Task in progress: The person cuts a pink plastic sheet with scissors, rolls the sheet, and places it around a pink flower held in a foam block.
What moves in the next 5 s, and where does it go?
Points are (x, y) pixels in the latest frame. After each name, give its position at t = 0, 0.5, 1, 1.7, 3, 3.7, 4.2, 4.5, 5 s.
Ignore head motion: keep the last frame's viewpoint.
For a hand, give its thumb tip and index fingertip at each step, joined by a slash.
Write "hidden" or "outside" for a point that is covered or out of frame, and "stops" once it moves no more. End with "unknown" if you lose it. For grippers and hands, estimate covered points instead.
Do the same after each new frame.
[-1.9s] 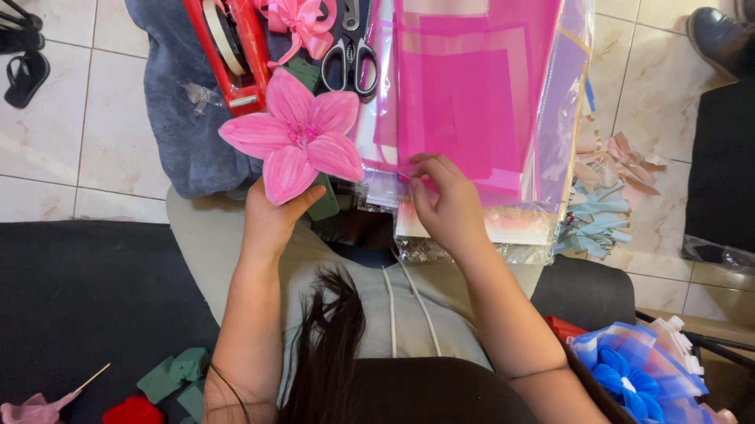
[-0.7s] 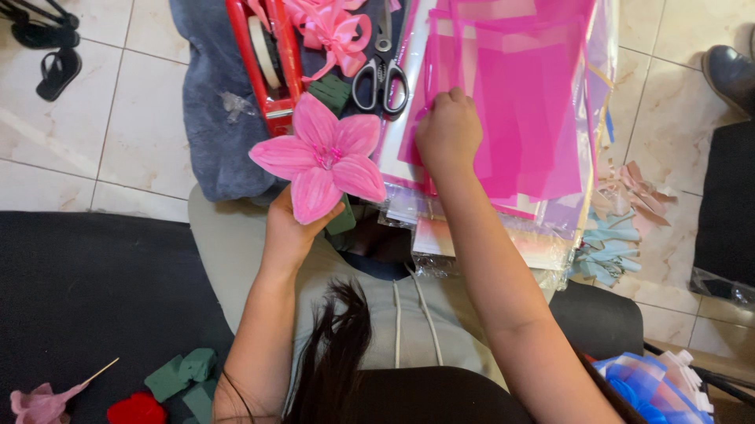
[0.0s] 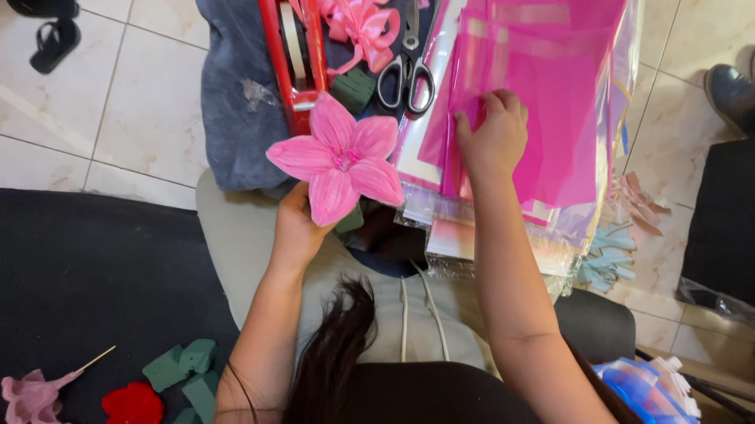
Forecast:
pink flower in green foam block: (339, 170) (356, 170) (348, 171) (359, 181) (366, 179) (382, 180) (414, 172) (466, 150) (531, 127)
translucent pink plastic sheet: (525, 106) (525, 116) (528, 112) (533, 112) (535, 126) (523, 123) (533, 129) (553, 136) (559, 130)
left hand: (350, 214)/(333, 193) (365, 213)/(350, 191) (367, 215)/(348, 195) (370, 227)/(358, 206) (379, 224)/(367, 204) (397, 225)/(381, 201) (422, 219)/(405, 190) (477, 201)/(466, 178) (541, 171)/(542, 155)
right hand: (461, 128)/(482, 112) (468, 123)/(482, 112) (456, 131)/(473, 119) (473, 123)/(473, 125) (582, 113)/(598, 129) (534, 175)/(551, 175) (574, 194)/(581, 191) (578, 207)/(584, 190) (534, 219)/(543, 203)

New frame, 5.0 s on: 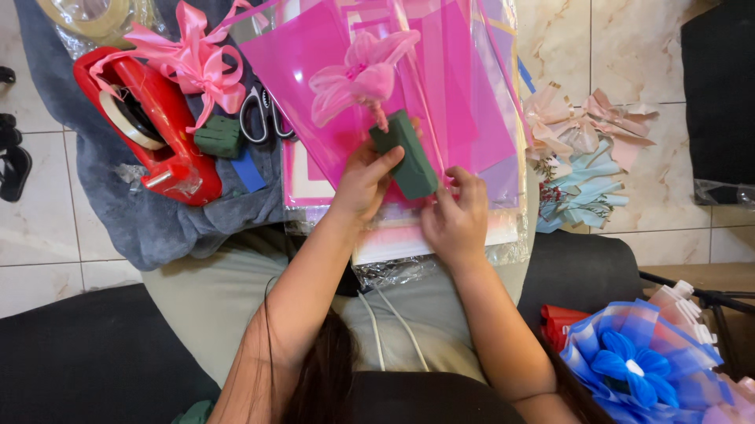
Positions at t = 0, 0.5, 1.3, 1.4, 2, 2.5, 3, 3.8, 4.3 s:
pink flower in green foam block: (377, 115) (380, 110) (362, 106) (361, 103) (354, 178) (384, 230) (394, 241) (391, 229) (366, 190)
translucent pink plastic sheet: (419, 104) (415, 97) (404, 117) (406, 117) (395, 160) (408, 210) (410, 205) (409, 216) (411, 217)
left hand: (404, 156)/(405, 138) (404, 146)/(400, 140) (383, 137)/(394, 127) (383, 134)/(393, 125) (368, 218)/(361, 197) (387, 269)/(370, 243) (392, 282)/(376, 250) (393, 272)/(376, 244) (376, 231)/(347, 206)
right hand: (431, 201)/(433, 182) (459, 129)/(490, 105) (420, 164)/(413, 146) (421, 155)/(421, 127) (413, 188)/(422, 148) (410, 249)/(422, 213) (411, 247)/(429, 226) (412, 251)/(422, 227) (432, 238)/(442, 214)

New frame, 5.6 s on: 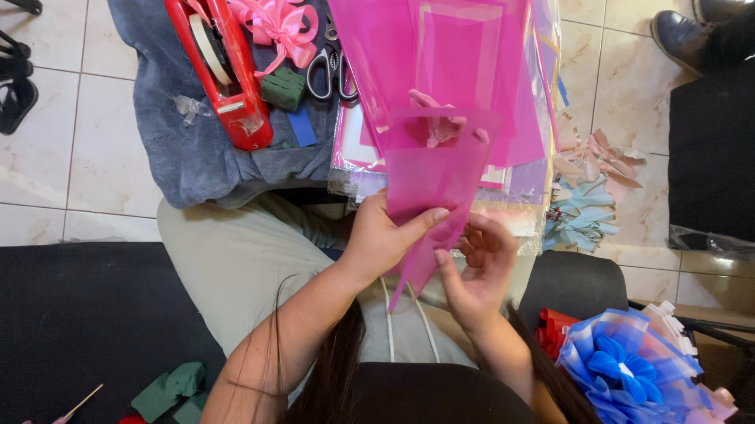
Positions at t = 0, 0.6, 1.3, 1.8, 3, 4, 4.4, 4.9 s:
pink flower in green foam block: (439, 135) (447, 134) (426, 159) (453, 200) (439, 189) (436, 209) (442, 216) (428, 212)
translucent pink plastic sheet: (434, 194) (462, 215) (450, 208) (467, 196) (453, 190) (447, 182) (432, 193) (418, 190)
left hand: (444, 226)/(440, 218) (464, 186)/(466, 166) (431, 198)/(404, 172) (463, 242)/(441, 205) (443, 225)/(423, 193) (436, 238)/(420, 208) (441, 244)/(416, 208) (431, 244)/(416, 218)
right hand: (440, 259)/(482, 225) (456, 237)/(464, 233) (459, 212)/(463, 214) (457, 205)/(462, 210) (444, 205)/(445, 209) (431, 236)/(432, 232) (438, 237)/(438, 231) (431, 233)/(438, 223)

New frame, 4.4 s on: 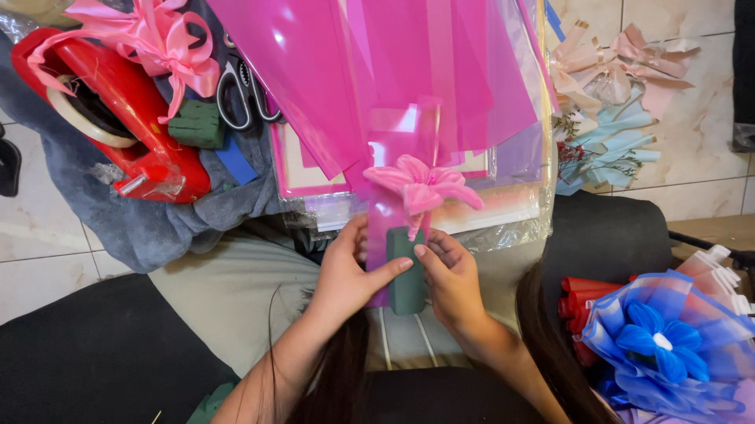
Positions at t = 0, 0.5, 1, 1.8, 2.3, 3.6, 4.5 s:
pink flower in green foam block: (414, 228) (399, 224) (397, 227) (507, 180) (514, 179) (502, 187) (497, 184)
translucent pink plastic sheet: (399, 203) (383, 201) (385, 206) (492, 155) (498, 154) (476, 169) (466, 170)
translucent pink plastic sheet: hidden hidden hidden (352, 70) (336, 63) (319, 71) (308, 97)
large magenta plastic sheet: (301, 71) (301, 71) (301, 71) (287, 41) hidden hidden hidden
left hand: (412, 272)/(382, 226) (404, 267)/(388, 233) (402, 269)/(387, 234) (371, 119)/(341, 111) (370, 108)/(360, 108) (359, 129)/(358, 125) (276, 149)/(284, 152)
right hand: (416, 250)/(416, 240) (408, 246)/(416, 229) (412, 251)/(421, 232) (503, 210)/(517, 197) (508, 209)/(522, 194) (495, 219)/(510, 202) (489, 216)/(505, 199)

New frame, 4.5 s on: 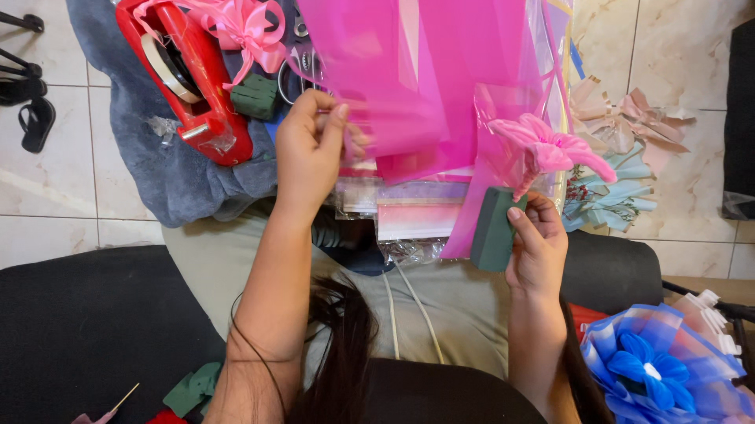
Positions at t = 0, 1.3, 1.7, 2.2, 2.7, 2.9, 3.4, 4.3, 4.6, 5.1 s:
pink flower in green foam block: (523, 186) (500, 183) (455, 183) (476, 175) (440, 150) (432, 151) (431, 150) (431, 201) stops
translucent pink plastic sheet: (495, 171) (470, 163) (449, 160) (456, 149) (430, 129) (428, 129) (431, 127) (427, 179) stops
translucent pink plastic sheet: (377, 77) (383, 129) (388, 128) (390, 123) (389, 114) (389, 112) (390, 115) (393, 179) stops
left hand: (340, 116)/(345, 121) (343, 150)/(335, 158) (374, 162)/(383, 130) (391, 170)/(392, 127) (385, 162)/(393, 126) (390, 159)/(393, 125) (393, 155)/(369, 119) (401, 215)/(400, 210) (407, 218)/(402, 208) (407, 218)/(402, 208)
right hand: (512, 214)/(527, 201) (486, 212)/(505, 194) (457, 208)/(474, 189) (474, 202)/(488, 176) (439, 175)/(459, 150) (431, 175)/(452, 149) (430, 172)/(454, 147) (437, 227)/(449, 214) (437, 224)/(450, 214) (432, 227)/(439, 223)

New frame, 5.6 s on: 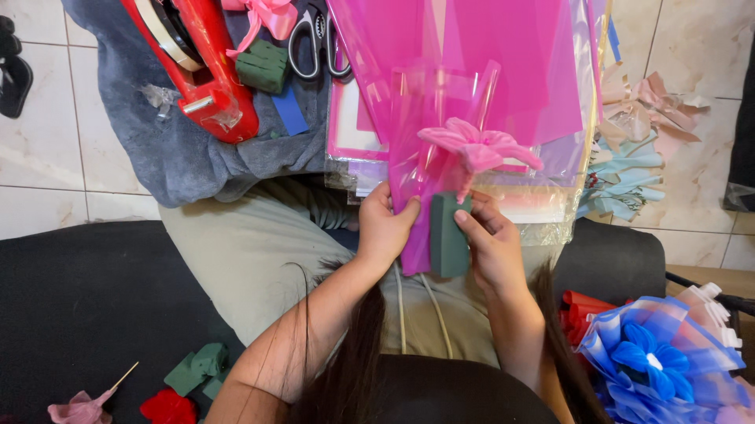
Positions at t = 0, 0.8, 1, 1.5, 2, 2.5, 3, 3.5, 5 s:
pink flower in green foam block: (464, 192) (447, 184) (447, 183) (446, 181) (428, 184) (436, 179) (483, 182) (436, 178) (497, 91)
translucent pink plastic sheet: (446, 167) (447, 163) (448, 161) (449, 161) (443, 161) (445, 161) (437, 160) (446, 152) (468, 144)
translucent pink plastic sheet: (413, 165) (411, 162) (410, 161) (410, 159) (403, 158) (407, 158) (406, 160) (398, 160) (380, 131)
left hand: (421, 204)/(416, 198) (423, 231)/(415, 195) (425, 228)/(417, 191) (421, 224)/(413, 184) (421, 224)/(417, 188) (420, 225)/(413, 188) (418, 219)/(408, 187) (421, 220)/(408, 193) (394, 185)/(363, 158)
right hand: (459, 213)/(457, 206) (448, 206)/(452, 203) (445, 206)/(450, 203) (443, 208)/(450, 205) (422, 217)/(443, 209) (432, 210)/(445, 207) (471, 216)/(469, 208) (432, 207)/(436, 211) (457, 184)/(465, 178)

